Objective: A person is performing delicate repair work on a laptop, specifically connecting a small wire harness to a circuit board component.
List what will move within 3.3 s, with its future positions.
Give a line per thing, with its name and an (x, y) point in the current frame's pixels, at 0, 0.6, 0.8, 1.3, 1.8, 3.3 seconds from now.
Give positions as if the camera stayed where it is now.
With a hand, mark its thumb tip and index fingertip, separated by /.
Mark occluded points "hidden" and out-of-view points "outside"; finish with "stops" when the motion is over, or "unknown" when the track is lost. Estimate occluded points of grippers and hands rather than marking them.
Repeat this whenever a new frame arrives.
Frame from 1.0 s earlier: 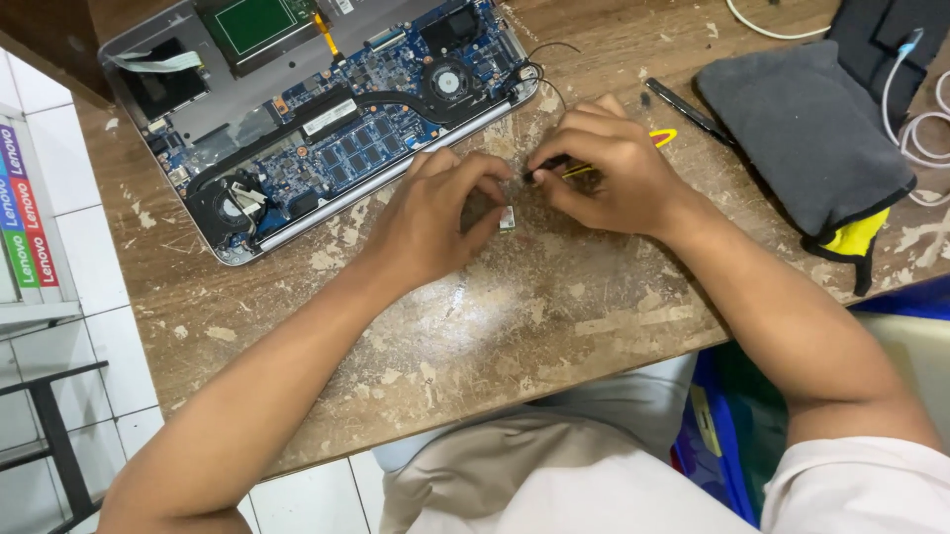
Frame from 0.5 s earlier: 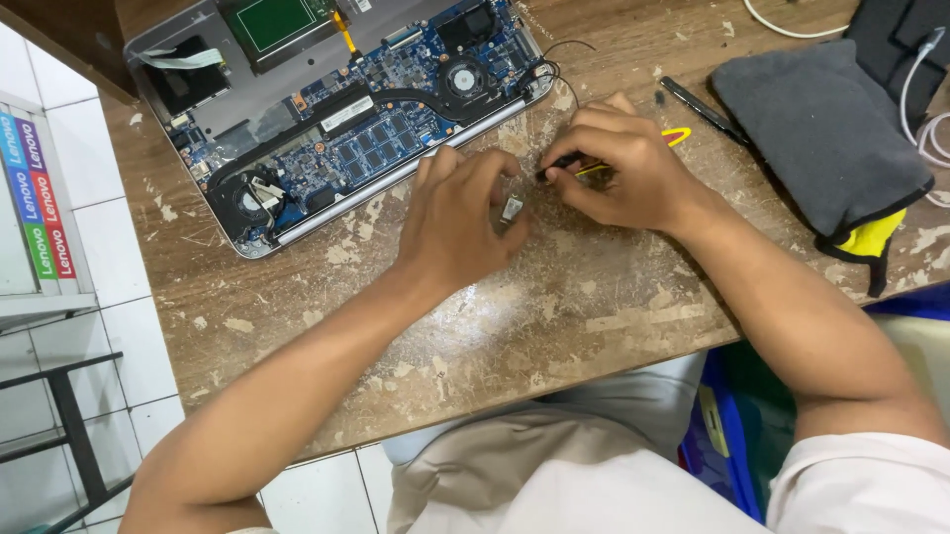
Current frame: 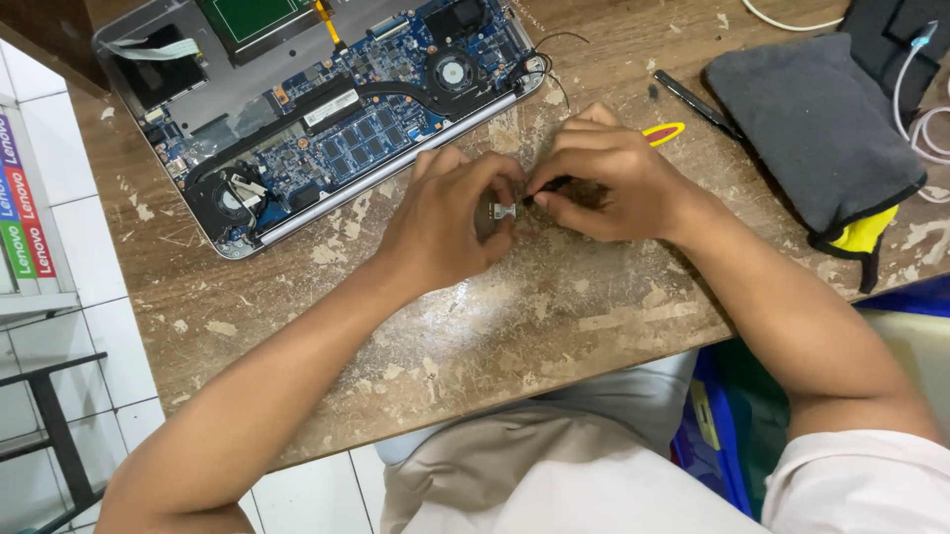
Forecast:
small black wire harness: (545, 188) (535, 209) (538, 198) (543, 188) (548, 177) hidden
left hand: (500, 228)/(513, 187) (500, 229)/(514, 183) (499, 227)/(514, 179) (499, 228)/(519, 170) (496, 217)/(516, 199) (481, 195)/(422, 152)
right hand: (531, 194)/(531, 195) (524, 226)/(517, 218) (520, 211)/(517, 203) (528, 180)/(525, 173) (537, 194)/(529, 192) (512, 245)/(493, 206)

